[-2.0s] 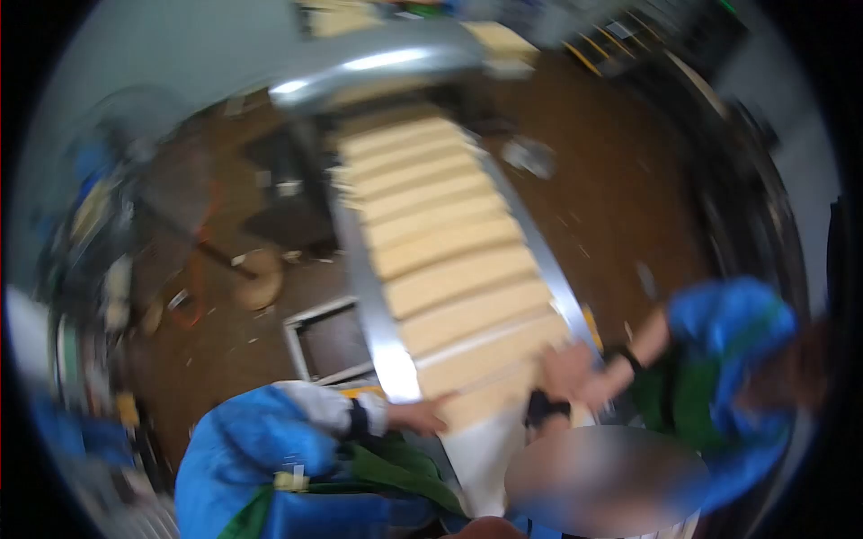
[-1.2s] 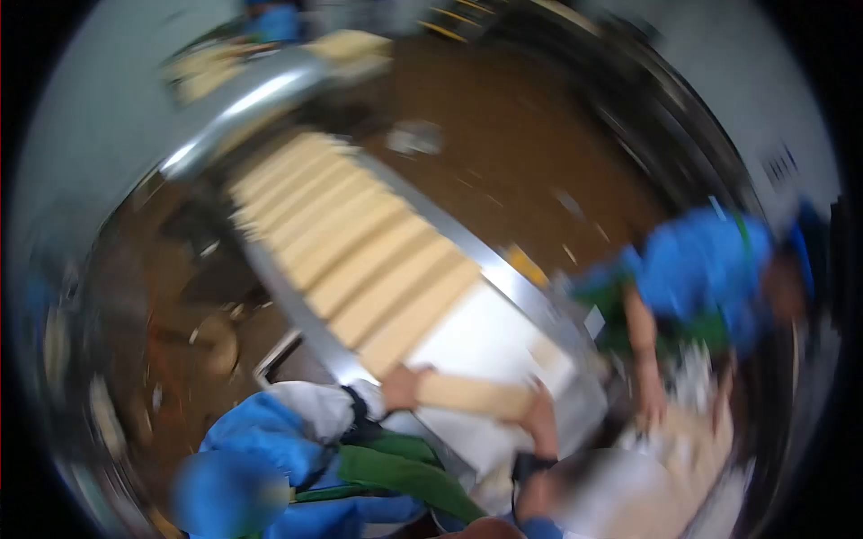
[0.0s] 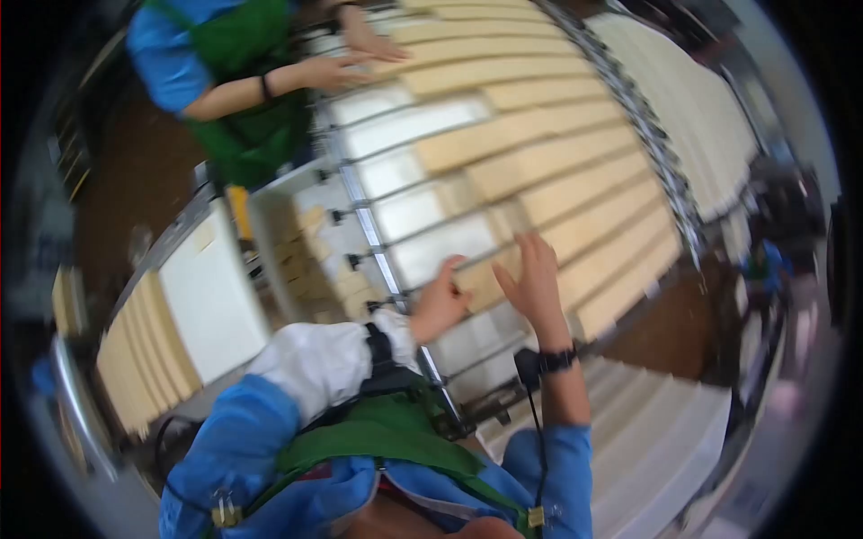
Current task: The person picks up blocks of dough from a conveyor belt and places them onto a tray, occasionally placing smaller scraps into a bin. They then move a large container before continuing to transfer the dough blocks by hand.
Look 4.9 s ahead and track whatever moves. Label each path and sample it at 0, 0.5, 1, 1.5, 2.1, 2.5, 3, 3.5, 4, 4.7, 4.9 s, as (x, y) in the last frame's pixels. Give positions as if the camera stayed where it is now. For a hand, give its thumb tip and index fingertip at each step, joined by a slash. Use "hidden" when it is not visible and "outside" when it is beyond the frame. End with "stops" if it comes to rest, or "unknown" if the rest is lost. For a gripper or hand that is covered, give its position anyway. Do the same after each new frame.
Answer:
long pale dough block: (146, 344) (146, 344) (146, 344) (165, 350) (158, 345) (159, 342) (200, 329) (352, 286) (426, 260) (446, 243) (442, 240)
left hand: (472, 295)/(461, 258) (346, 325)/(342, 295) (198, 398)/(183, 389) (187, 396)/(175, 395) (182, 396)/(177, 387) (186, 387)/(180, 376) (199, 375)/(182, 349) (304, 344)/(287, 295) (365, 317)/(339, 259) (383, 277)/(368, 243) (373, 282)/(364, 245)
right hand: (498, 268)/(518, 233) (461, 279)/(476, 237) (184, 337)/(167, 318) (146, 335)/(138, 308) (141, 319)/(134, 294) (140, 306)/(139, 281) (223, 315)/(214, 292) (437, 272)/(433, 223) (476, 201)/(510, 214) (398, 278)/(425, 267) (385, 280)/(418, 256)

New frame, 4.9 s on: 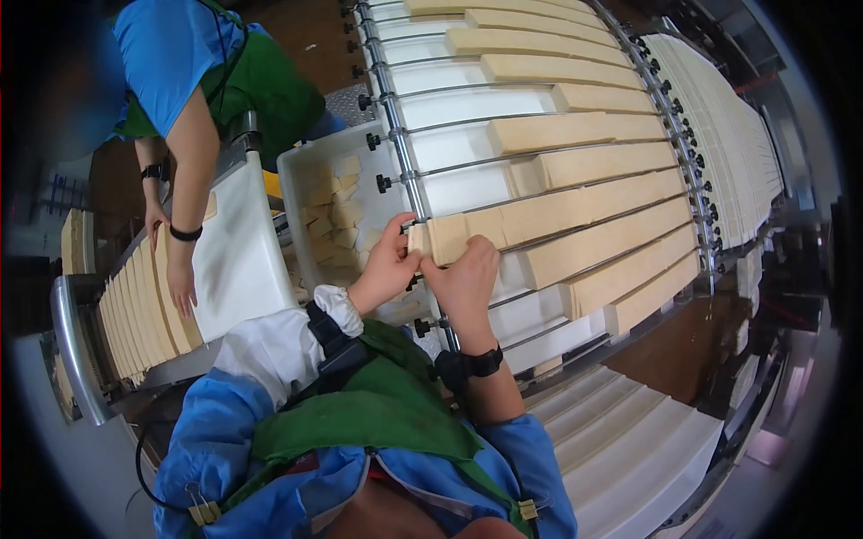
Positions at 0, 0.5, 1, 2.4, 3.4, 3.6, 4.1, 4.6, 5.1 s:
long pale dough block: (502, 222) (531, 228) (531, 228) hidden hidden hidden hidden hidden hidden
long pale dough block: (152, 303) (152, 303) (152, 303) (175, 289) (452, 354) (512, 378) (558, 349) (580, 341) hidden
small dough scrap: (445, 239) (492, 279) hidden hidden hidden hidden hidden hidden hidden
small dough scrap: hidden hidden hidden hidden hidden hidden (510, 369) (427, 353) hidden
left hand: (418, 254)/(415, 216) (308, 262)/(290, 227) (281, 294)/(272, 273) (174, 341)/(162, 336) (372, 401)/(385, 344) (455, 429)/(463, 379) (509, 372)/(509, 334) (420, 352)/(430, 315) (262, 339)/(261, 312)
right hand: (433, 254)/(469, 235) (479, 291)/(505, 263) (521, 265)/(558, 242) (156, 257)/(157, 231) (527, 356)/(538, 317) (573, 368)/(570, 339) (557, 361)/(573, 332) (510, 371)/(535, 334) (354, 296)/(350, 259)

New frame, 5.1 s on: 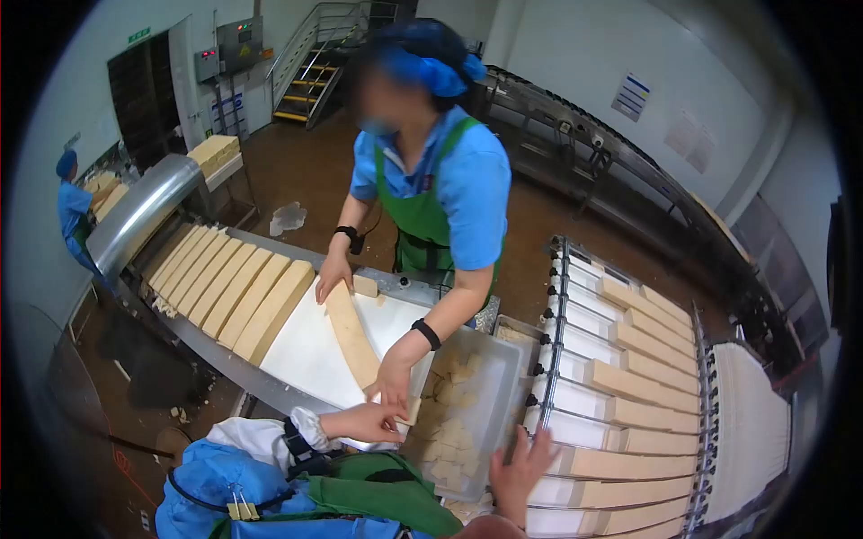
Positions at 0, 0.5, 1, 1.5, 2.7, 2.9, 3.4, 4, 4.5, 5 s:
long pale dough block: (256, 299) (256, 299) (280, 312) (288, 314) (543, 414) (567, 423) (580, 428) (611, 433) (618, 430) (612, 439)
small dough scrap: hidden hidden hidden hidden hidden hidden hidden (562, 417) (507, 420) (445, 437)
left hand: (402, 438)/(406, 419) (278, 370)/(268, 356) (257, 350)/(244, 335) (268, 352)/(255, 334) (505, 421)/(513, 386) (544, 427)/(550, 394) (554, 412)/(552, 389) (557, 418)/(564, 397) (502, 415)/(510, 396) (443, 435)/(451, 435)
right hand: (505, 454)/(528, 433) (328, 351)/(330, 333) (281, 283)/(297, 267) (296, 280)/(318, 271) (570, 433)/(584, 411) (604, 412)/(610, 428) (612, 418)/(626, 435) (562, 423)/(581, 409) (514, 439)/(549, 402) (442, 445)/(456, 431)

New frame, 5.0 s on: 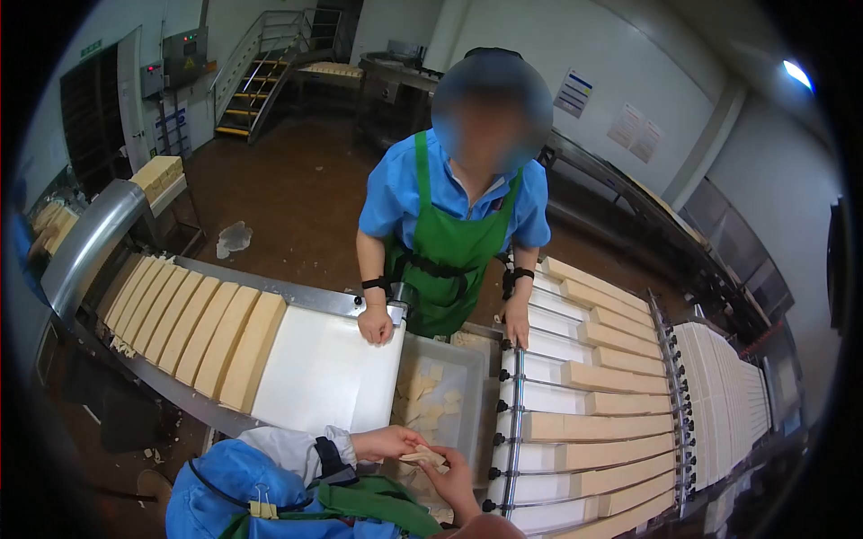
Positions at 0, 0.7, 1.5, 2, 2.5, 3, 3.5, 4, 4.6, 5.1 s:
long pale dough block: (224, 340) (224, 340) (224, 340) (224, 340) (224, 340) (224, 340) (262, 359) (270, 369) (313, 404) (412, 439)
small dough scrap: (422, 455) (418, 457) (413, 446) (414, 438) (409, 438) hidden hidden hidden hidden hidden
left hand: (419, 453)/(428, 452) (418, 462)/(412, 463) (411, 457)/(411, 444) (410, 446)/(416, 428) (403, 445)/(409, 430) (283, 407)/(284, 405) (233, 405)/(219, 387) (228, 399)/(222, 386) (253, 411)/(253, 372) (363, 443)/(378, 412)
right hand: (421, 464)/(433, 448) (419, 465)/(422, 451) (410, 448)/(413, 438) (417, 436)/(420, 427) (451, 429)/(460, 414) (393, 411)/(388, 399) (244, 338)/(245, 320) (243, 307)/(257, 292) (318, 387)/(354, 354) (476, 450)/(487, 428)

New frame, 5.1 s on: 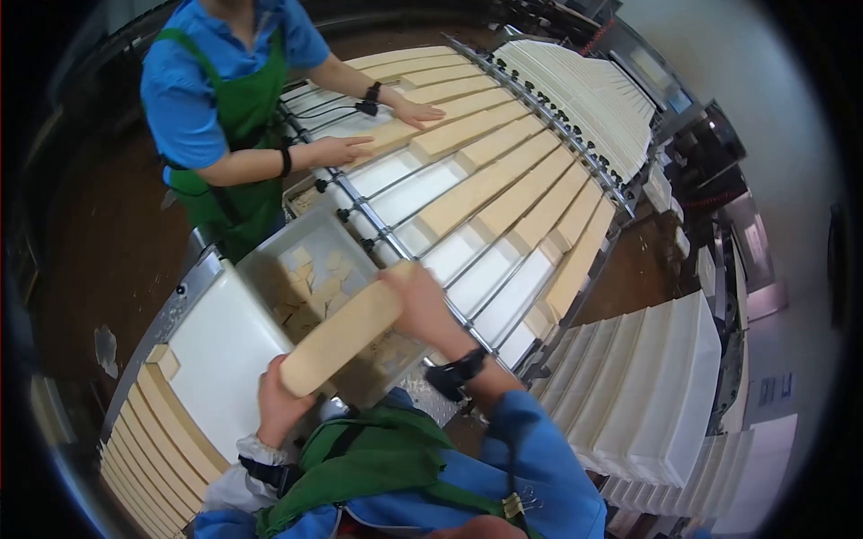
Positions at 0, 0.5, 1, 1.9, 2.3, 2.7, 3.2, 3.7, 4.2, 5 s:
long pale dough block: (345, 331) (483, 292) (502, 268) hidden hidden hidden hidden hidden hidden hidden
long pale dough block: (164, 458) (164, 458) (164, 458) (164, 458) (164, 458) (164, 458) (164, 458) (164, 458) (183, 421) (245, 391)
small dough scrap: hidden hidden (449, 317) (376, 330) hidden hidden hidden hidden hidden hidden
left hand: (313, 394)/(292, 357) (460, 348)/(440, 306) (448, 321)/(427, 301) (366, 336)/(353, 305) (345, 339)/(326, 315) (336, 350)/(330, 335) (326, 362)/(320, 348) (248, 466)/(224, 465) (229, 469)/(215, 462) (249, 441)/(219, 422)
right hand: (394, 302)/(382, 276) (512, 264)/(503, 243) (471, 315)/(484, 298) (460, 242)/(481, 203) (466, 220)/(497, 188) (477, 237)/(496, 200) (428, 262)/(429, 246) (208, 380)/(201, 369) (156, 399)/(147, 374) (273, 365)/(253, 341)

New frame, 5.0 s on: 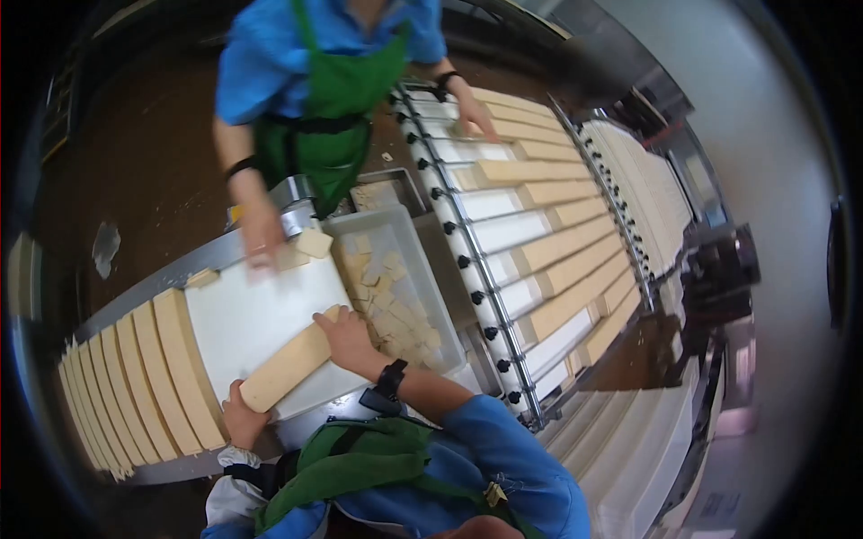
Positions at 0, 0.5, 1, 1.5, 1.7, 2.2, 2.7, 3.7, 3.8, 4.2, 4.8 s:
long pale dough block: (294, 361) (493, 248) (567, 223) (566, 223) (566, 223) hidden hidden hidden hidden hidden hidden
long pale dough block: (163, 377) (163, 377) (163, 377) (163, 377) (163, 377) (163, 377) (197, 372) (341, 361) (413, 350) (558, 351) (568, 334)
small dough scrap: hidden hidden (508, 230) (515, 237) (494, 294) hidden hidden hidden hidden hidden hidden
left hand: (269, 411)/(242, 382) (449, 284)/(431, 249) (513, 234)/(503, 216) (509, 241)/(502, 228) (477, 284)/(466, 268) (236, 438)/(200, 438) (222, 434)/(197, 428) (305, 392)/(286, 362) (371, 383)/(361, 347) (560, 385)/(548, 357) (552, 356)/(549, 347)
right hand: (332, 345)/(319, 314) (511, 248)/(508, 214) (543, 245)/(551, 230) (538, 308)/(546, 294) (539, 298)/(562, 278) (231, 348)/(213, 325) (152, 339)/(151, 310) (400, 354)/(392, 326) (473, 353)/(476, 322) (586, 342)/(583, 315) (595, 294)/(604, 299)

